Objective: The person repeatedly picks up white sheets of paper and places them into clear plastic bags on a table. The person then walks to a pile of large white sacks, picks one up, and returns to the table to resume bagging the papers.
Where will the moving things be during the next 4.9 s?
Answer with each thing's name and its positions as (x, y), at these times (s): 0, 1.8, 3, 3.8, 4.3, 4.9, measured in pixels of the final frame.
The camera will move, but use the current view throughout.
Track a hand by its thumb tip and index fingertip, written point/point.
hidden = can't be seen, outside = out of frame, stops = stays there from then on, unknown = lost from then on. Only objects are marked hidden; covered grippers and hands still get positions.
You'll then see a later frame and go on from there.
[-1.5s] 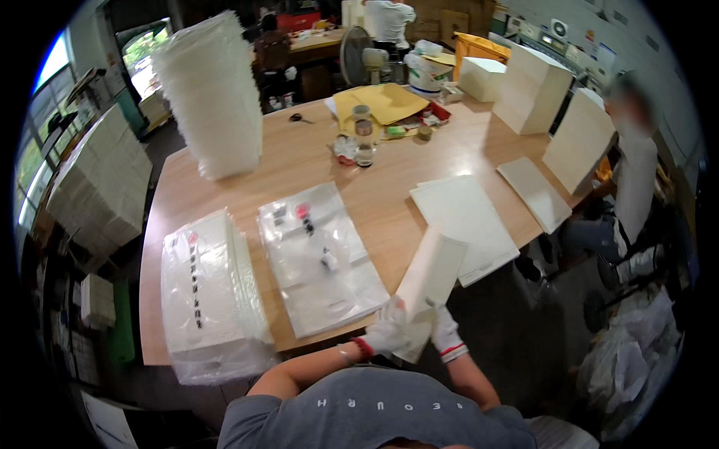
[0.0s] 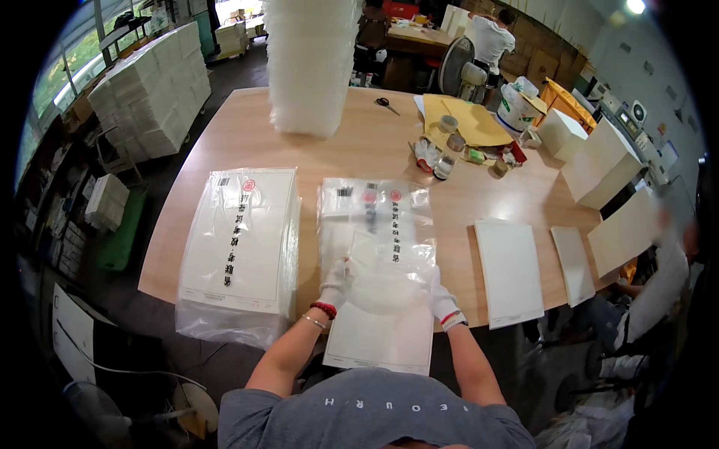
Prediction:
white paper sheets: (385, 305) (244, 234) stops
clear printed plastic bag: (388, 249) (242, 242) stops
white paper sheets: (510, 272) (510, 272) (510, 272) (513, 273) (464, 325) (458, 314)
clear printed plastic bag: (343, 224) (343, 224) (377, 249) stops
left hand: (350, 268)/(346, 264) (269, 348)/(263, 342) (393, 237)/(393, 231) (441, 332)/(446, 325) (429, 353)/(425, 336) (419, 255)/(424, 249)
right hand: (427, 288)/(437, 270) (338, 338)/(331, 338) (374, 271)/(377, 256) (497, 315)/(498, 313) (478, 343)/(465, 339) (457, 359)/(464, 349)

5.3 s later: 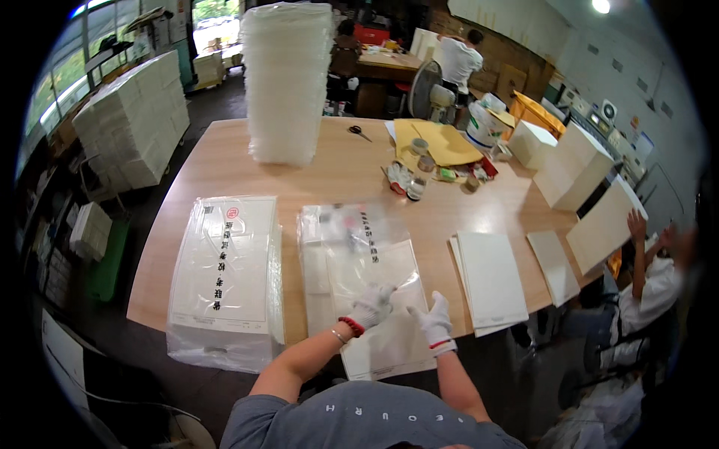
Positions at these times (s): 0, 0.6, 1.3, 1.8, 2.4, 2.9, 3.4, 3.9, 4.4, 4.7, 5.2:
white paper sheets: (380, 312) (373, 323) (372, 318) (227, 247) (224, 260) stops
clear printed plastic bag: (368, 267) (371, 290) (371, 324) (225, 257) (223, 268) stops
white paper sheets: (492, 278) (492, 278) (492, 278) (492, 278) (492, 278) (492, 278) (492, 278) (492, 281) (476, 305) (439, 340) (442, 325)
clear printed plastic bag: (317, 253) (317, 253) (317, 253) (317, 253) (317, 253) (360, 273) (365, 269) (378, 274) (366, 278) (366, 278) (360, 274)
left hand: (391, 302)/(397, 288) (331, 321)/(330, 316) (338, 381)/(339, 379) (175, 330)/(180, 331) (337, 354)/(336, 349) (356, 302)/(351, 303) (370, 263)/(370, 253) (356, 272)/(355, 248) (432, 332)/(439, 337) (410, 356)/(413, 346) (375, 305)/(374, 273)
right hand: (413, 307)/(437, 290) (410, 328)/(413, 316) (424, 380)/(424, 369) (282, 343)/(272, 345) (365, 362)/(360, 360) (367, 319)/(360, 322) (359, 289)/(358, 283) (470, 318)/(477, 309) (455, 337)/(456, 335) (472, 352)/(461, 350) (440, 361)/(443, 351)

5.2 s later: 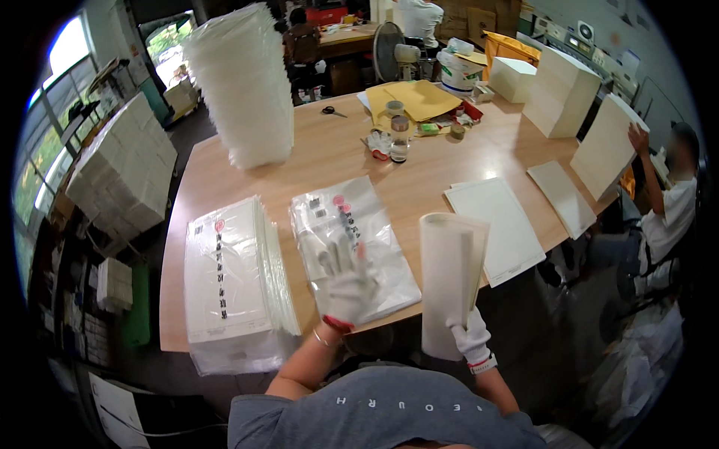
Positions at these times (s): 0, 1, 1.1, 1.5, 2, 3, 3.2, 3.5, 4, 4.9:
white paper sheets: (451, 283) (384, 298) (381, 294) (381, 281) (351, 272) (227, 270) stops
clear printed plastic bag: (354, 249) (366, 241) (373, 265) (383, 287) (354, 279) (228, 278) stops
clear printed plastic bag: hidden (317, 233) (317, 233) (317, 233) (317, 233) (355, 254) (351, 252) (353, 249) (350, 248) (356, 252)
left hand: (372, 277)/(361, 245) (341, 286)/(336, 284) (343, 304)/(338, 304) (350, 346)/(344, 345) (327, 349)/(327, 353) (375, 295)/(371, 291) (363, 277)/(359, 283) (341, 252)/(347, 254) (367, 234)/(360, 218) (459, 297)/(463, 298)
right hand: (453, 321)/(454, 310) (417, 272)/(425, 272) (422, 293)/(431, 292) (440, 325)/(451, 332) (399, 320)/(392, 312) (401, 331)/(397, 332) (396, 319)/(393, 324) (373, 272)/(379, 270) (366, 273)/(360, 264) (490, 281)/(492, 280)

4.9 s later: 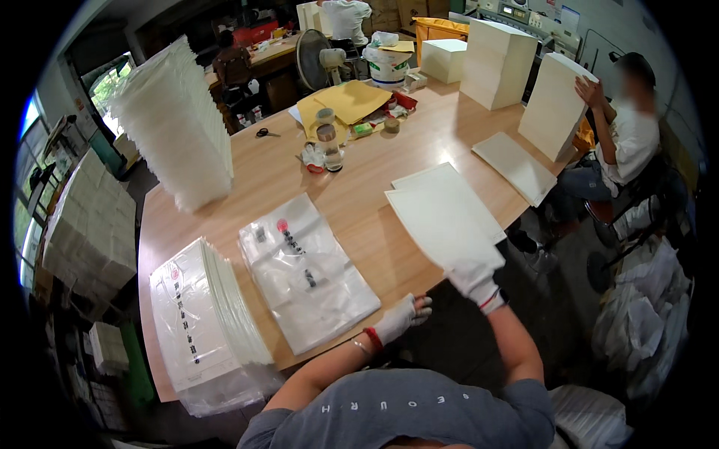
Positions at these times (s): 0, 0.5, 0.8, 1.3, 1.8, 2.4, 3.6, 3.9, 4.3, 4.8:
white paper sheets: (445, 228) (409, 281) (416, 286) (362, 293) (350, 304) (338, 315) (188, 314) stops
clear printed plastic bag: (308, 273) (308, 273) (308, 273) (318, 255) (317, 247) (347, 318) (191, 321) stops
left hand: (419, 297)/(425, 296) (410, 348)/(399, 312) (320, 283)/(299, 262) (383, 293)/(383, 280) (298, 288)/(292, 276) (336, 391)/(332, 389) (201, 407)/(198, 403) (327, 357)/(326, 353) (322, 296)/(319, 299) (293, 270)/(292, 265)
right hand: (449, 274)/(451, 272) (413, 304)/(408, 300) (417, 313)/(422, 300) (375, 309)/(381, 290) (367, 253)/(370, 236) (413, 350)/(414, 336) (261, 381)/(259, 381) (357, 351)/(356, 351) (358, 330)/(356, 331) (316, 295)/(306, 280)

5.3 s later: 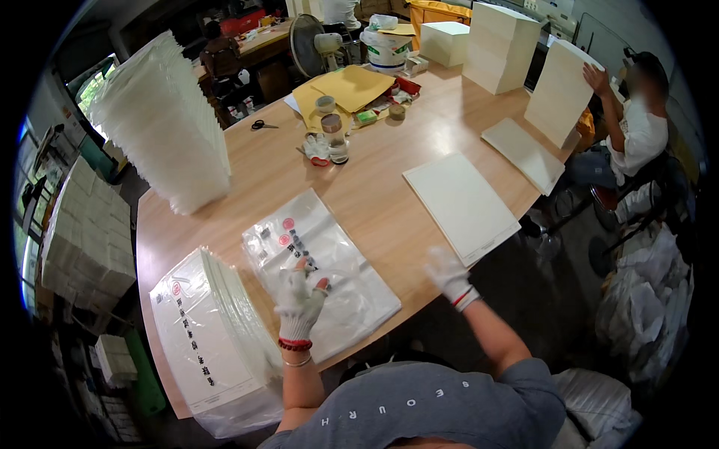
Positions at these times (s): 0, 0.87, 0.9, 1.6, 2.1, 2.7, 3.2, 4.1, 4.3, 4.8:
white paper sheets: (462, 208) (442, 288) (442, 288) (389, 309) (362, 297) (354, 317) (343, 314) (195, 331) stops
clear printed plastic bag: (320, 273) (322, 275) (322, 275) (317, 272) (312, 251) (356, 320) (346, 320) (198, 338) stops
left hand: (319, 282)/(303, 260) (425, 323)/(420, 310) (427, 327)/(418, 310) (369, 302)/(360, 283) (316, 296)/(307, 283) (350, 387)/(345, 388) (347, 386)/(347, 387) (273, 418)/(274, 413) (316, 390)/(318, 387) (369, 331)/(365, 332)
right hand: (427, 268)/(430, 255) (472, 293)/(462, 294) (472, 293)/(460, 296) (407, 325)/(404, 311) (368, 250)/(367, 234) (424, 345)/(419, 322) (433, 321)/(427, 316) (343, 344)/(337, 340) (448, 235)/(449, 241) (538, 160)/(543, 153)

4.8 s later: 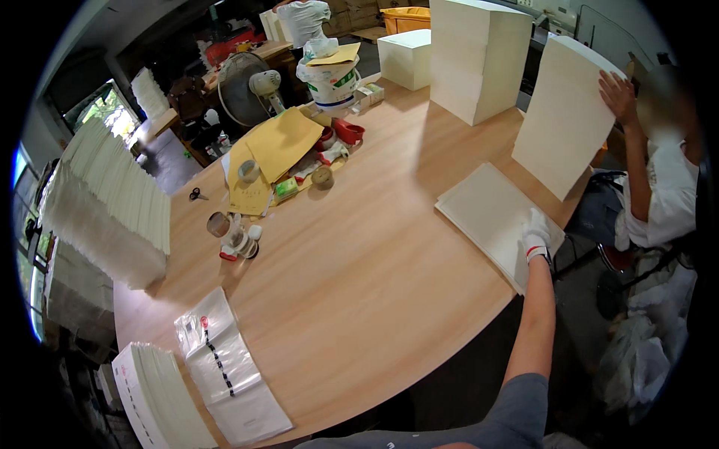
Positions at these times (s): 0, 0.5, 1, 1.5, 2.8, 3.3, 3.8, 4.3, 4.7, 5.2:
clear printed plastic bag: (228, 370) (228, 370) (227, 373) (229, 379) (213, 395) (213, 395) (210, 392) (233, 365) (244, 353) (273, 421)
stack of white paper: (499, 222) (484, 238) (363, 344) (323, 385) stops
white paper sheets: hidden hidden hidden (311, 385) (323, 384) (292, 431) outside (256, 419) (267, 421) (244, 444)
left hand: (276, 433)/(275, 432) outside (247, 432)/(245, 430) (250, 412)/(253, 410) outside/(302, 448) outside/(300, 444) (206, 398)/(216, 386) (274, 406)/(270, 392) (233, 408)/(219, 394) outside
right hand: (524, 223)/(533, 211) (516, 223)/(529, 214) (410, 322)/(428, 318) (275, 430)/(276, 422) (354, 420)/(357, 416) (322, 447)/(319, 431) outside (267, 402)/(274, 386) (300, 388)/(302, 364) outside

